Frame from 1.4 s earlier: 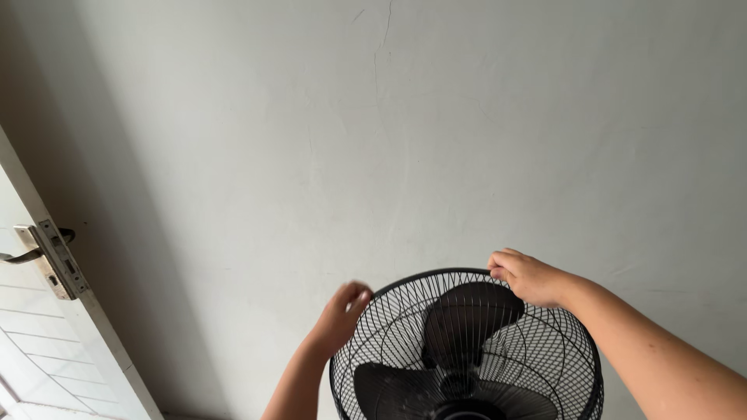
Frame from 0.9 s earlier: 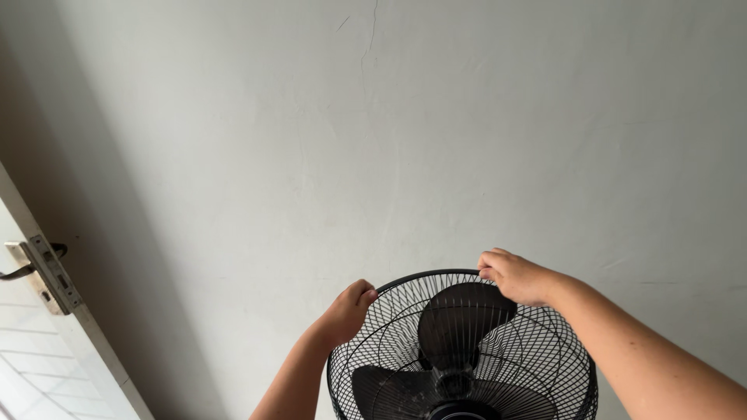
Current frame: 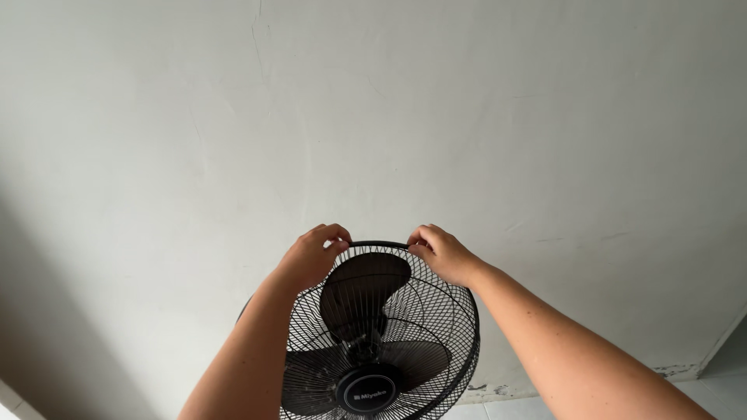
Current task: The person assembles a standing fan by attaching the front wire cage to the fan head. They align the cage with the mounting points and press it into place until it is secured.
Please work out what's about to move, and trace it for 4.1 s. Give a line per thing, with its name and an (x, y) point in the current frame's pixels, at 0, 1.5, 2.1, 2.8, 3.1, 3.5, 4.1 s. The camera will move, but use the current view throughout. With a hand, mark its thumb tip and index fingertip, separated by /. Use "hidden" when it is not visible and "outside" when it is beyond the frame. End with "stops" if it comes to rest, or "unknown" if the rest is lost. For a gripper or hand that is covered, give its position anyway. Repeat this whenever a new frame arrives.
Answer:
black wire fan cage: (360, 336) (379, 340) (379, 340) (380, 335) stops
right hand: (409, 249)/(412, 250) (436, 250)/(436, 256) (425, 248)/(430, 251) (424, 237)/(428, 247) (427, 233)/(425, 246) (435, 241)/(419, 259) (448, 241)/(425, 260)

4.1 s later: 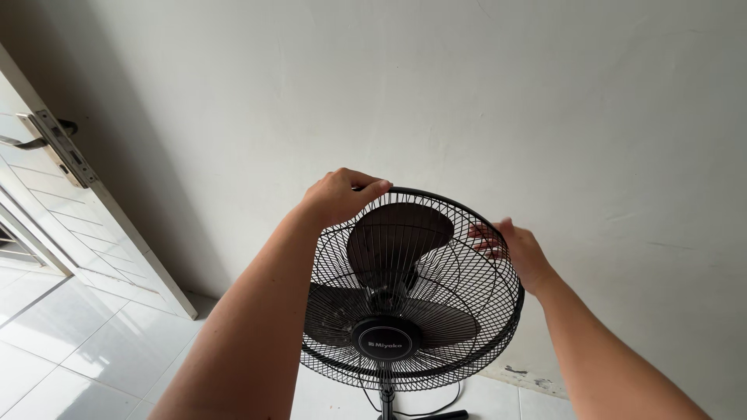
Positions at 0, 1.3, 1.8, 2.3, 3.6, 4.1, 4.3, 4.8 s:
black wire fan cage: (400, 289) (400, 285) (404, 280) (398, 286) (394, 297) (402, 296) (403, 293) (414, 282)
left hand: (390, 187)/(381, 190) (392, 182)/(382, 188) (395, 177)/(385, 184) (399, 184)/(390, 191) (329, 211)/(323, 216) (309, 228)/(319, 239) (304, 232)/(318, 241) (286, 246)/(313, 252)
right hand: (506, 217)/(475, 230) (537, 275)/(492, 281) (527, 283)/(495, 285) (478, 212)/(473, 224) (447, 204)/(453, 219) (481, 217)/(475, 234) (491, 220)/(480, 235) (559, 282)/(518, 283)

